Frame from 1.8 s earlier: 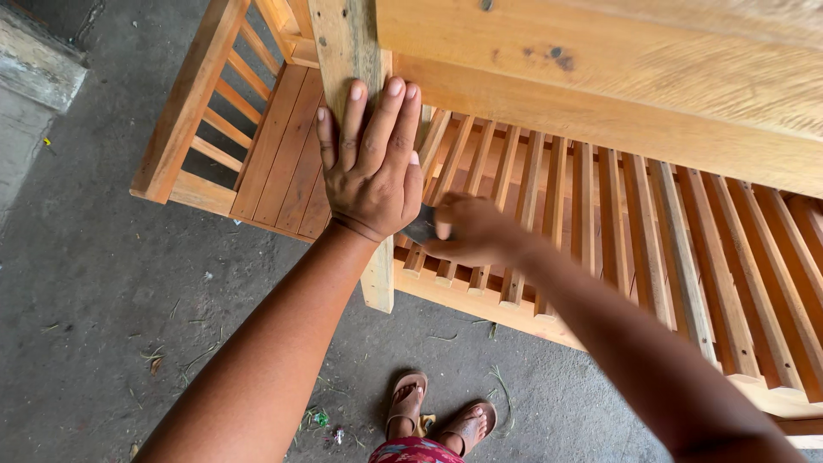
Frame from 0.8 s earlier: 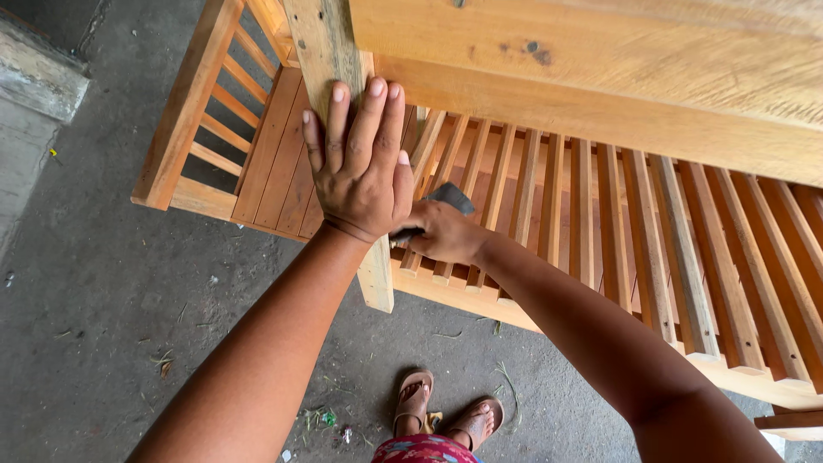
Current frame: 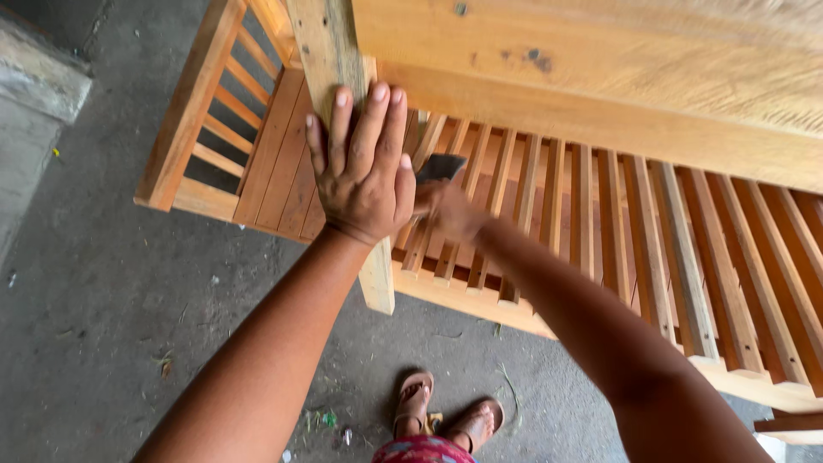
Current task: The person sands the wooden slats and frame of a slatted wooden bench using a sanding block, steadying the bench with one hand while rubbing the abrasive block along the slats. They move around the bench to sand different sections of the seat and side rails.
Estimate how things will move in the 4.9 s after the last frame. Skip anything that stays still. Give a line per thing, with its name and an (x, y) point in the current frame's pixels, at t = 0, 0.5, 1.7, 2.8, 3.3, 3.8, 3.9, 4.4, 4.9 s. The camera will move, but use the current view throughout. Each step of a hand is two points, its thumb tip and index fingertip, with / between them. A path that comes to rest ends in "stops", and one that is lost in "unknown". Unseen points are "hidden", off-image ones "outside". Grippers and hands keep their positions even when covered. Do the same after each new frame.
black sandpaper piece: (438, 170) (454, 154) (439, 175) (456, 187) (462, 172) (597, 253) (596, 286) (614, 264) (620, 248)
right hand: (415, 244)/(390, 234) (423, 220)/(399, 207) (412, 213)/(406, 213) (411, 211)/(410, 208) (414, 193)/(412, 187) (580, 240)/(564, 236) (550, 283)/(536, 264) (536, 272)/(528, 263) (537, 253)/(530, 241)

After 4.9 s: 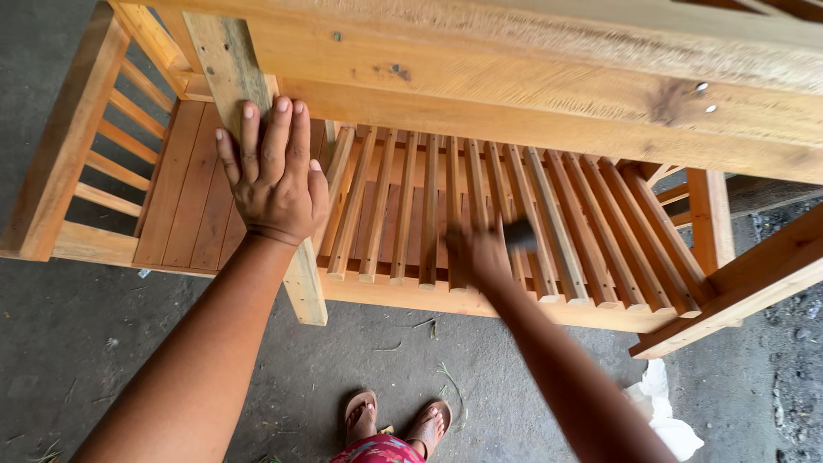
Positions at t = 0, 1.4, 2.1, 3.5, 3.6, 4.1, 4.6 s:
black sandpaper piece: (513, 234) (514, 259) (508, 223) (507, 279) (507, 282) (512, 293) (532, 251)
left hand: (309, 159)/(298, 107) (305, 159)/(295, 103) (309, 157)/(300, 103) (411, 286)/(392, 230) stops
right hand: (450, 249)/(443, 240) (447, 259)/(439, 254) (446, 230)/(439, 225) (456, 288)/(444, 285) (451, 288)/(440, 277) (467, 323)/(450, 318) (482, 263)/(470, 259)

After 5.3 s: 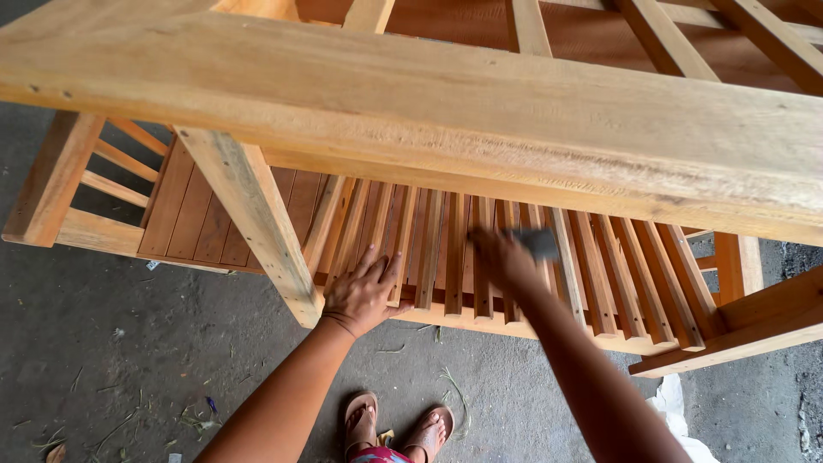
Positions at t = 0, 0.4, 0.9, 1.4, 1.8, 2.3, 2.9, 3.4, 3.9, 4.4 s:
black sandpaper piece: (532, 243) (532, 309) (533, 280) (523, 282) (537, 296) (544, 290) (537, 270) (537, 294) (535, 304) (528, 271)
left hand: (409, 310)/(396, 254) (412, 309)/(399, 255) (410, 328)/(395, 270) (405, 362)/(392, 303) (414, 364)/(403, 310) (419, 350)/(409, 298) (418, 353)/(407, 296) stops
right hand: (480, 249)/(471, 235) (484, 317)/(476, 301) (478, 276)/(469, 268) (470, 279)/(464, 271) (476, 294)/(470, 287) (487, 288)/(483, 283) (483, 270)/(479, 260) (488, 298)/(480, 297) (493, 321)/(483, 319) (476, 268)/(475, 263)

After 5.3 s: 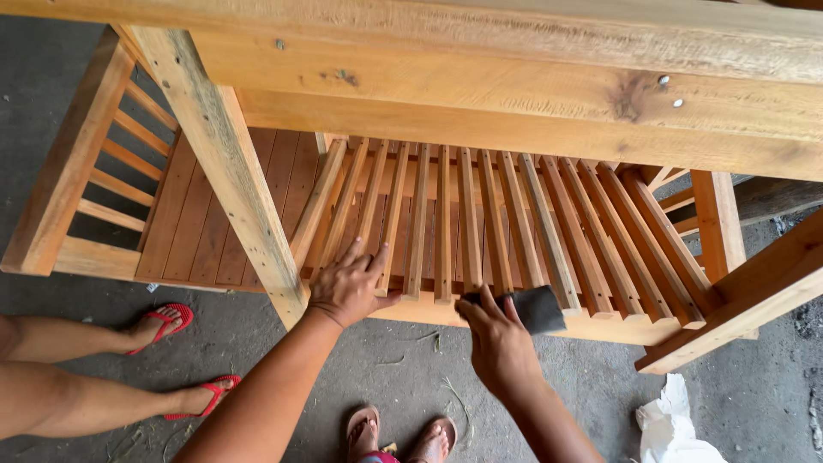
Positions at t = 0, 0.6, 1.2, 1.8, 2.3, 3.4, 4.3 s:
black sandpaper piece: (526, 309) (526, 284) (519, 292) (529, 301) (546, 313) (547, 289) (528, 234)
left hand: (398, 302)/(382, 246) (399, 301)/(382, 241) (391, 306)/(375, 245) (599, 198)/(702, 92) (646, 55)/outside (639, 81)/outside (623, 81)/outside
right hand: (479, 315)/(466, 302) (479, 295)/(461, 286) (462, 305)/(458, 284) (486, 329)/(466, 306) (495, 335)/(478, 314) (475, 299)/(468, 286) (458, 228)/(458, 226)

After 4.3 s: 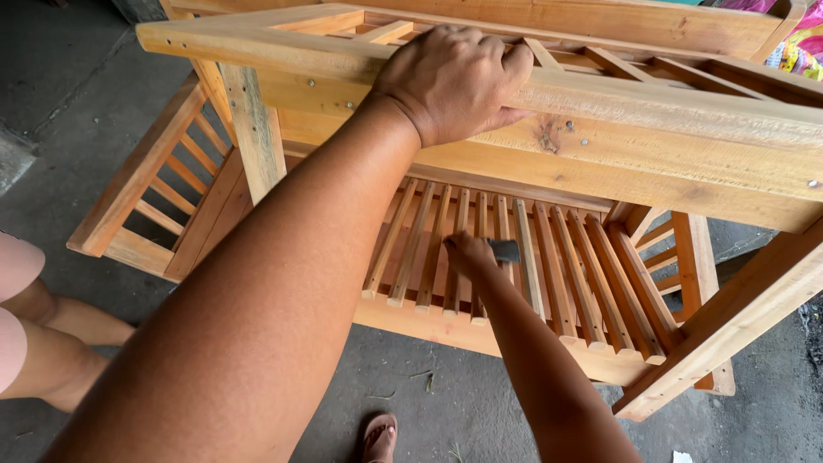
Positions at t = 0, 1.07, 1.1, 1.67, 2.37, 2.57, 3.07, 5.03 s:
black sandpaper piece: (499, 251) (523, 272) (525, 282) (522, 292) (527, 305) (522, 245) (522, 254) (517, 261)
left hand: (522, 115)/(514, 49) (525, 113)/(510, 54) (525, 113)/(510, 54) (523, 115)/(505, 64) (519, 114)/(499, 66) (520, 114)/(506, 57) (519, 116)/(500, 66) unknown
right hand: (440, 239)/(442, 240) (478, 283)/(474, 276) (477, 292)/(473, 285) (471, 297)/(472, 288) (473, 303)/(471, 295) (470, 246)/(468, 240) (473, 257)/(469, 251) (472, 270)/(470, 262)

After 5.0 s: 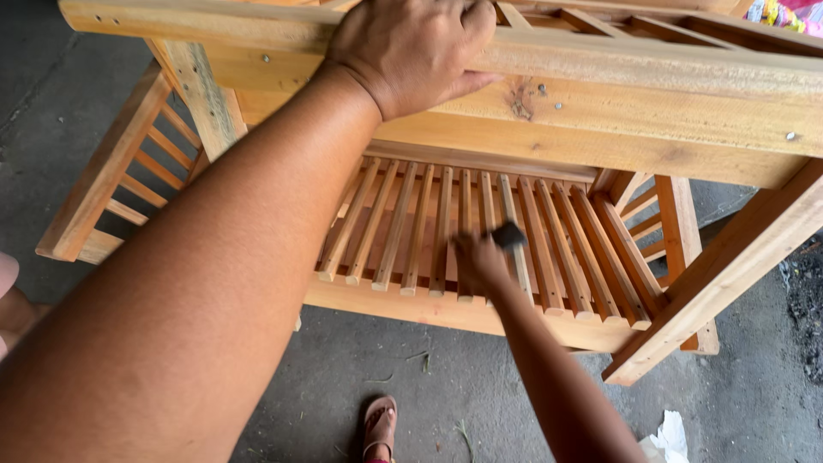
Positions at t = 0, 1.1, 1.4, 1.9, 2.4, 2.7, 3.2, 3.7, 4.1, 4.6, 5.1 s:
black sandpaper piece: (503, 238) (505, 285) (506, 292) (500, 250) (499, 263) (498, 232) (503, 301) (531, 272) (528, 236) (522, 218) (533, 236)
right hand: (457, 250)/(455, 242) (457, 307)/(456, 295) (459, 299)/(455, 285) (455, 270)/(458, 267) (454, 278)/(456, 274) (453, 245)/(456, 246) (461, 319)/(454, 311) (481, 284)/(474, 273) (478, 249)/(471, 248) (475, 229)/(471, 222) (474, 242)/(471, 242)

